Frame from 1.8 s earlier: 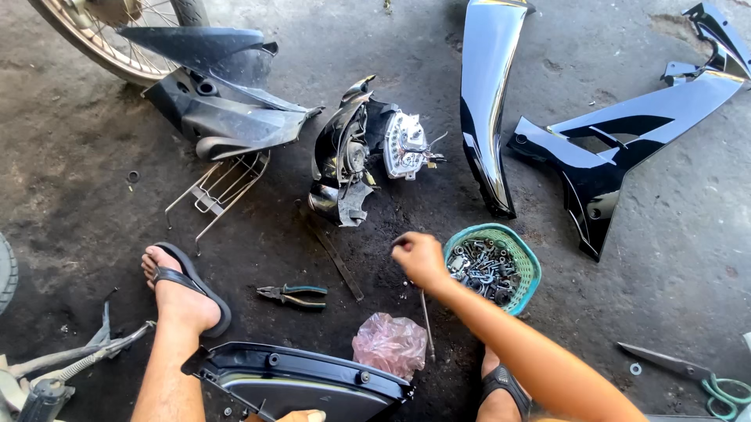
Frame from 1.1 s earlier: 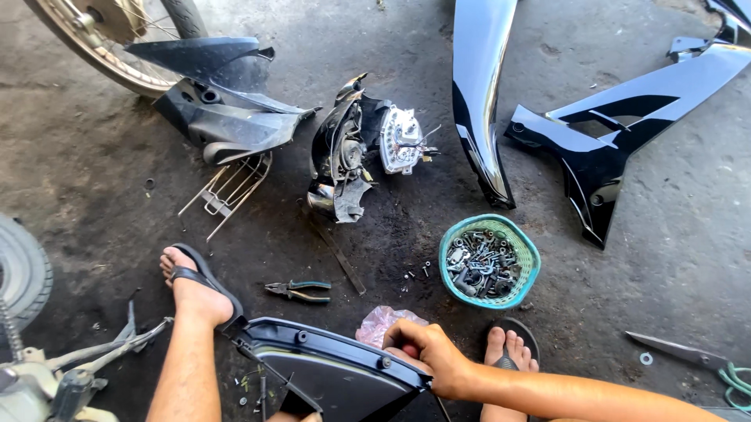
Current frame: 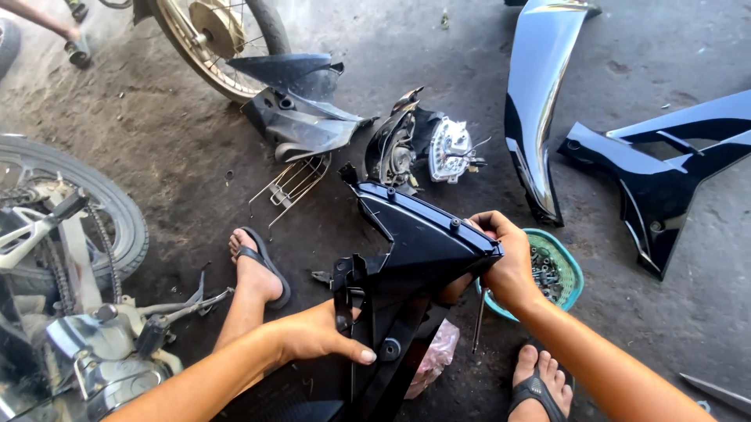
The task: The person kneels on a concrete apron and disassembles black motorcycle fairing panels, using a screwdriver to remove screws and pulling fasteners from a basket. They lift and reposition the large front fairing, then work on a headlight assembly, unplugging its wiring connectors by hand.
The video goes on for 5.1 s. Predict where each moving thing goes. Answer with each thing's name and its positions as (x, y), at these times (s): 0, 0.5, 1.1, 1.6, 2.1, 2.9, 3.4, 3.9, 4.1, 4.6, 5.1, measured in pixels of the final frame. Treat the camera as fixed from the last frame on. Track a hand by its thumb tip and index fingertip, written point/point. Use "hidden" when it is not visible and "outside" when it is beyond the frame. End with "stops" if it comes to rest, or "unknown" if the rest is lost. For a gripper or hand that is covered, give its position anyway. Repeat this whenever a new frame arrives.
large black fairing panel: (399, 293) (407, 251) (346, 227) (312, 245) (313, 255) (318, 247) (325, 240) (328, 244) (334, 246) (339, 247) (360, 250)
red-handled screwdriver: (483, 293) (522, 340) (509, 341) (493, 350) (468, 343) (479, 336) stops
left hand: (368, 361)/(378, 318) (392, 293)/(405, 259) (353, 261)/(352, 246) (321, 300)/(314, 297) (331, 297)/(331, 282) (333, 293)/(331, 285) (337, 291)/(333, 284) (342, 289)/(339, 282) (346, 289)/(345, 274) (350, 287)/(352, 272) (372, 287)/(370, 273)
right hand: (467, 221)/(466, 227) (522, 281)/(514, 274) (486, 282)/(480, 268) (465, 302)/(466, 303) (444, 302)/(443, 293) (467, 274)/(467, 268) (467, 278)/(466, 275) (473, 281)/(468, 275) (469, 278)/(470, 272) stops

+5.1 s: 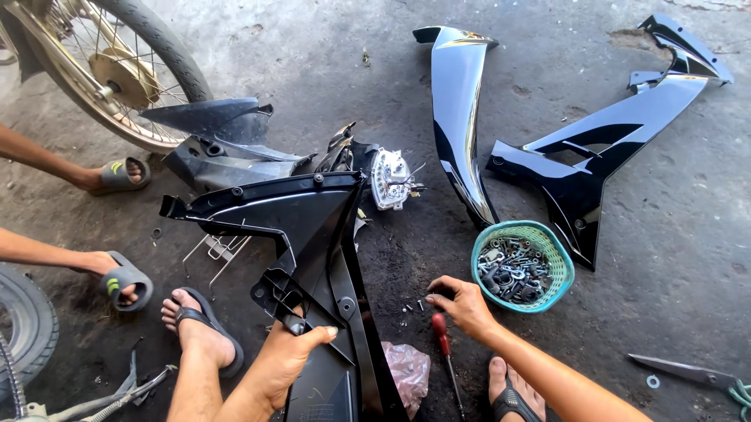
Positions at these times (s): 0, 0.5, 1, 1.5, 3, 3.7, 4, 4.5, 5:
large black fairing panel: (315, 291) (335, 287) stops
red-handled screwdriver: (446, 352) (446, 352) (446, 352) (446, 352) (446, 352) (438, 356) (463, 298) (468, 314) (469, 314)
small silver screw: (420, 305) (420, 307) (405, 311) (373, 312) (372, 306) (370, 309) (369, 309) (363, 313) (366, 315)
left hand: (332, 327)/(329, 313) (347, 330)/(347, 319) (350, 330)/(346, 317) (354, 333)/(356, 323) (365, 335)/(368, 322) (356, 335)/(359, 325) stops
right hand: (428, 299)/(429, 290) (426, 302)/(423, 298) (414, 310)/(409, 305) (382, 321)/(383, 305) (389, 326)/(387, 312) (423, 342)/(446, 334) (447, 297)/(455, 294) (486, 316)/(502, 294) (489, 313)/(505, 292)

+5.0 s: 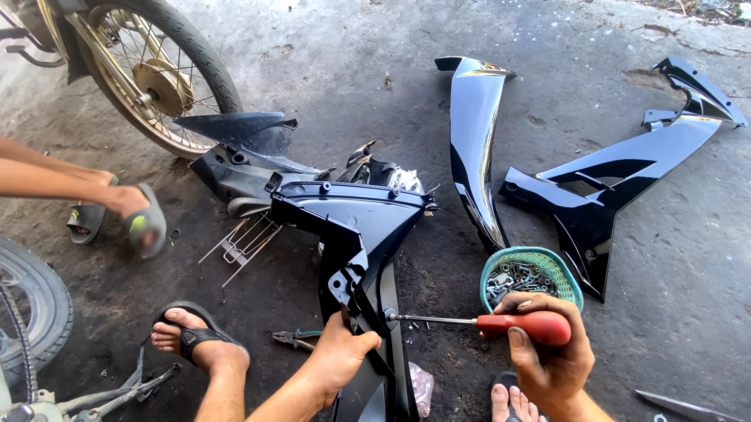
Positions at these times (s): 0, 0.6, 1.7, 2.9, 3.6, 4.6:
large black fairing panel: (364, 291) (361, 295) (369, 292) (381, 288) (382, 290) (371, 290)
red-handled screwdriver: (493, 322) (469, 323) (472, 360) (471, 386) (489, 393) (469, 395)
small silver screw: (392, 316) (387, 316) (397, 326) (402, 328) (407, 326) (398, 322)
left hand: (375, 341)/(378, 333) (374, 338)/(378, 321) (384, 347)/(387, 329) (394, 338)/(398, 337) (394, 339)/(396, 334) (384, 340)/(382, 347)
right hand: (513, 323)/(529, 303) (504, 346)/(511, 310) (528, 385)/(503, 345) (524, 385)/(519, 358) (501, 372)/(517, 366) (498, 382)/(497, 374)

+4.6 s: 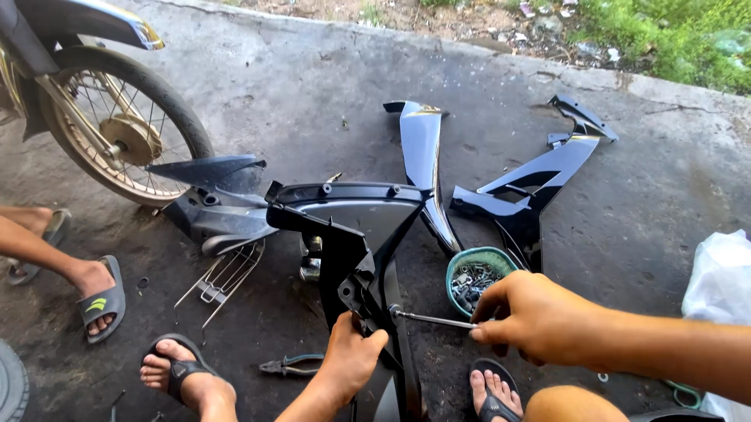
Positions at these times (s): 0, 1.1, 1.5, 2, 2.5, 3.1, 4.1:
large black fairing panel: (364, 293) (367, 295) (367, 295) (368, 295) (365, 297) (298, 300) (311, 282)
red-handled screwdriver: (472, 327) (473, 324) (473, 328) (475, 329) (465, 327) (444, 329) (416, 395)
small silver screw: (395, 311) (399, 316) (399, 316) (398, 317) (398, 317) (311, 268) (342, 291)
left hand: (381, 336)/(381, 342) (387, 338)/(386, 348) (388, 343)/(388, 352) (390, 345)/(390, 348) (386, 343)/(386, 347) (305, 295)/(302, 281) (334, 313)/(332, 306)
right hand: (484, 340)/(481, 337) (485, 338)/(486, 340) (477, 347)/(481, 338) (477, 341)/(475, 340) (462, 335)/(467, 330) (445, 329)/(444, 330) (400, 341)/(398, 334)

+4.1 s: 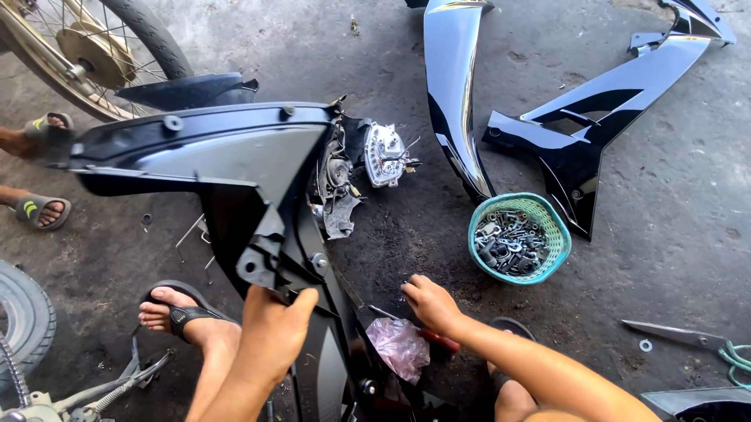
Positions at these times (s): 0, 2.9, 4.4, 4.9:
large black fairing panel: (282, 252) (415, 274) (332, 244) (303, 248)
small silver screw: (320, 261) hidden hidden (317, 223)
left hand: (309, 289)/(309, 279) (438, 337)/(422, 297) (337, 251)/(334, 239) (308, 247)/(307, 239)
right hand: (405, 297)/(404, 289) (536, 237)/(541, 221) (395, 298)/(393, 299) (422, 300)/(403, 301)

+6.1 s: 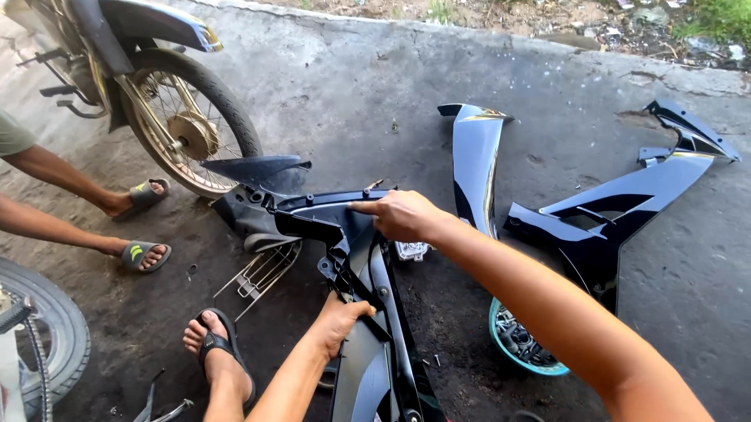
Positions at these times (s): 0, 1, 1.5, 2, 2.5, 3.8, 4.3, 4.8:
large black fairing panel: (366, 305) (278, 285) (308, 272) (353, 291) (364, 294) (484, 300) (483, 351) (449, 351)
small silver screw: (383, 292) (286, 261) (333, 278) (383, 312) (394, 310) hidden hidden hidden
left hand: (371, 308)/(371, 297) (279, 286)/(272, 267) (318, 307)/(305, 300) (364, 328)/(364, 316) (374, 326)/(376, 310) (491, 355)/(477, 326) (230, 349)/(176, 348) outside/(414, 365)
right hand: (384, 219)/(356, 197) (467, 410)/(456, 400) (476, 384)/(469, 375) (447, 366)/(457, 363) (442, 369)/(450, 364) outside/(427, 391) outside unknown

